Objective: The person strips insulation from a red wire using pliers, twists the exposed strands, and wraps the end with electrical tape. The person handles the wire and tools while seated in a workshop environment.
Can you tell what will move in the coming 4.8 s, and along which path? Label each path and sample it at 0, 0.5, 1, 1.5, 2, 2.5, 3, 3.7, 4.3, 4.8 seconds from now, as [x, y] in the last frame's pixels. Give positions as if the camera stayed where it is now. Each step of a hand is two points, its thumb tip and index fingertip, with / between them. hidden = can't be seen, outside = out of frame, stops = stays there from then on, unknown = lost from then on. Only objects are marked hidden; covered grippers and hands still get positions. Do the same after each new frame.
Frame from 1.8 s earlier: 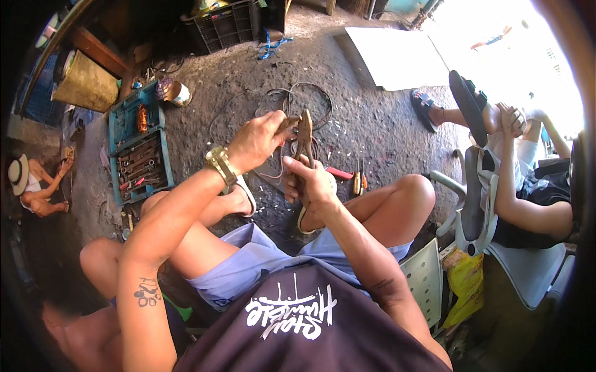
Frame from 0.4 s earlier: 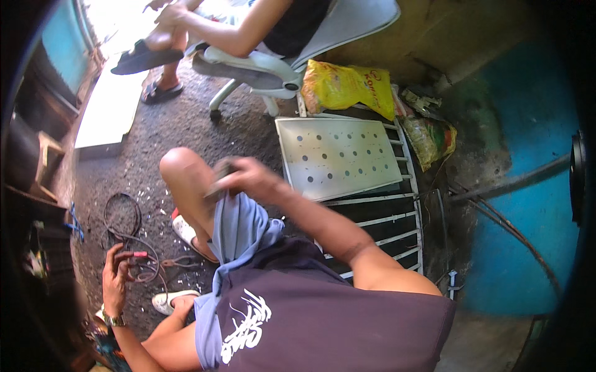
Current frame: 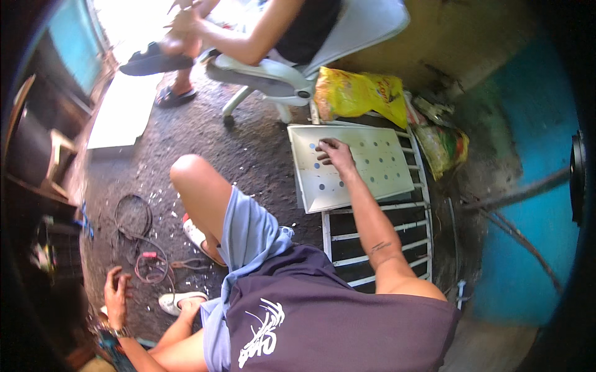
long red wire: [140, 232] [140, 232] [140, 232] [142, 248] [139, 258] [148, 242] [133, 238] [137, 232] [142, 225] [125, 225]
red cable connector sleeve: [149, 255] [149, 255] [149, 255] [149, 255] [149, 255] [149, 255] [146, 273] [144, 295] [122, 320] [102, 346]
left hand: [123, 274]/[121, 265] [115, 296]/[111, 295] [137, 297]/[141, 304] [166, 295]/[168, 297] [171, 321]/[172, 319] [186, 359]/[192, 359] [141, 316]/[150, 302] [133, 311]/[129, 295] [137, 337]/[137, 326] [95, 360]/[101, 349]
right hand: [320, 142]/[318, 142] [158, 263]/[156, 255] [169, 271]/[166, 259] [185, 266]/[192, 267] [160, 281]/[160, 276] [177, 268]/[178, 264] [151, 298]/[151, 294] [152, 290]/[150, 281] [159, 288]/[160, 276] [97, 235]/[91, 222]

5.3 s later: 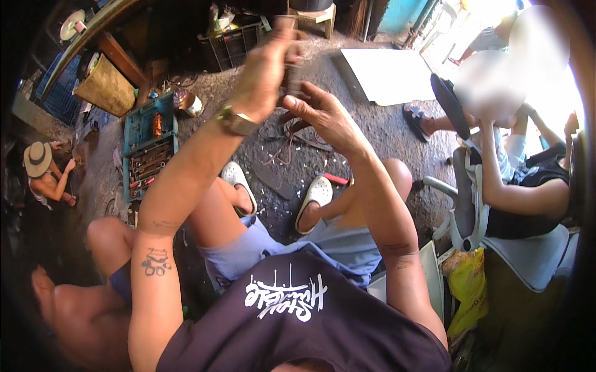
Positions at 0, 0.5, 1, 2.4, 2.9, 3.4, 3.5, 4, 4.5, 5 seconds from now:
thin black wire: hidden hidden hidden [275, 125] [210, 98] [280, 35] [264, 40] [295, 109] [304, 94] [288, 120]
red cable connector sleeve: [289, 79] [340, 151] [388, 196] hidden hidden hidden hidden hidden hidden hidden
left hand: [277, 24]/[296, 42] [332, 141]/[338, 123] [258, 122]/[266, 129] [229, 152]/[225, 137] [224, 42]/[212, 24] [254, 47]/[254, 43] [285, 71]/[281, 67] [251, 62]/[265, 70] [233, 55]/[246, 69] [256, 87]/[263, 102]
right hand: [292, 99]/[287, 89] [349, 149]/[350, 141] [386, 210]/[389, 196] [281, 116]/[284, 112] outside outside outside [296, 145]/[292, 150] [307, 83]/[299, 81] [279, 127]/[281, 117]

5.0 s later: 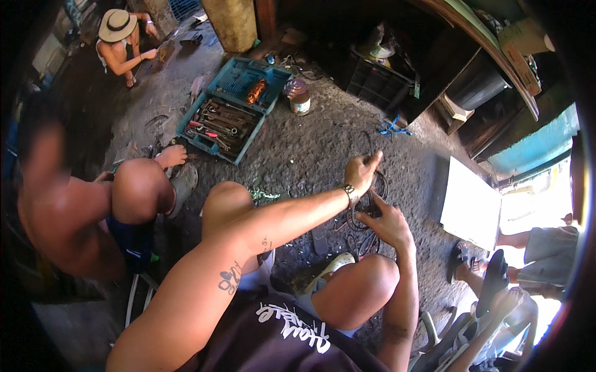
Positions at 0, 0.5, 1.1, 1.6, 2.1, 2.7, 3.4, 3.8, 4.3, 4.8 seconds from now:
long red wire: [365, 228] [365, 228] [365, 228] [368, 210] [382, 192] [405, 106] [393, 172] [374, 142] [335, 160] [345, 152]
thin black wire: [372, 191] [346, 156] hidden hidden hidden hidden hidden hidden hidden hidden
left hand: [377, 153]/[371, 169] [350, 119]/[350, 133] [272, 96]/[269, 96] [260, 143]/[267, 128] [337, 192]/[345, 171] [389, 162]/[394, 168] [349, 161]/[339, 162] [322, 105]/[324, 119] [280, 79]/[287, 82] [230, 57]/[231, 59]
right hand: [370, 211]/[377, 200] [369, 283]/[368, 281] [375, 289]/[375, 288] [378, 255]/[379, 253] [402, 192]/[398, 190] [428, 124]/[419, 114] [464, 184]/[462, 179] [465, 177]/[454, 166] [419, 184]/[403, 173] [468, 237]/[467, 232]

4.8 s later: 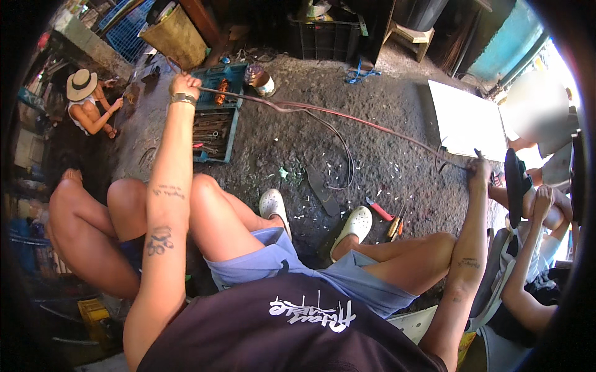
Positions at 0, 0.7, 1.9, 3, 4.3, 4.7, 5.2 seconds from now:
long red wire: [312, 108] [290, 78] [221, 123] [300, 161] [299, 144] [312, 154] [325, 148]
long red wire: hidden hidden [447, 209] [387, 136] stops
left hand: [182, 72]/[184, 73] [257, 30]/[274, 39] [198, 111]/[201, 116] [295, 197]/[291, 191] [310, 106]/[325, 109] [336, 143]/[350, 139] [343, 149]/[355, 148]
right hand: [472, 148]/[470, 144] [322, 126]/[328, 120] [450, 206]/[451, 208] [328, 114]/[316, 127] [319, 155]/[325, 142] [354, 126]/[358, 105] [365, 132]/[365, 123]

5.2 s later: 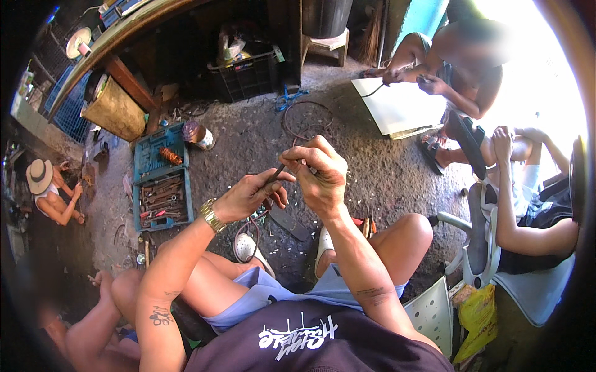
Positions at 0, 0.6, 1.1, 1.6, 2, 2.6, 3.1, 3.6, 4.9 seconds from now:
long red wire: [270, 184] [276, 179] [294, 184] [305, 154] [248, 197] [228, 199] [169, 217] [167, 217] [275, 195]
flat dark metal blade: [289, 221] [289, 221] [289, 221] [289, 221] [289, 221] [281, 212] [219, 196] [140, 178] hidden
red utility knife: [358, 221] [358, 221] [358, 221] [358, 221] [358, 221] [358, 221] [358, 221] hidden [329, 147]
left hand: [280, 183]/[292, 177] [277, 189]/[290, 184] [283, 187]/[290, 185] [286, 179]/[284, 173] [231, 146]/[239, 148] [182, 134]/[187, 136] [108, 182]/[116, 180] [112, 179]/[120, 176] [278, 187]/[285, 189]
right hand: [291, 162]/[286, 156] [299, 150]/[296, 142] [320, 151]/[311, 139] [317, 130]/[320, 118] [343, 195]/[351, 188] [291, 238]/[299, 223] [255, 219]/[260, 204] [227, 193]/[227, 186] [327, 158]/[337, 158]

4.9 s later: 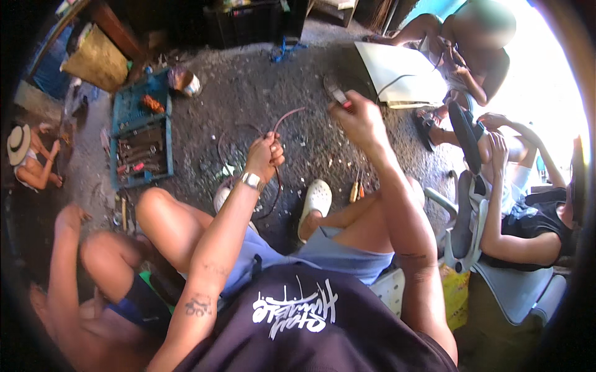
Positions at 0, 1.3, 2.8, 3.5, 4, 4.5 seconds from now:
long red wire: [265, 144] [242, 164] stops
red utility knife: [339, 96] [285, 206] [301, 205] [282, 216] [295, 215] [306, 205]
left hand: [270, 136]/[277, 139] [269, 206]/[273, 211] [274, 215]/[272, 220] stops
right hand: [334, 108]/[343, 110] [282, 207]/[290, 206] [293, 199]/[297, 200] [276, 216]/[283, 216] [281, 215]/[286, 215] [291, 202]/[294, 202]

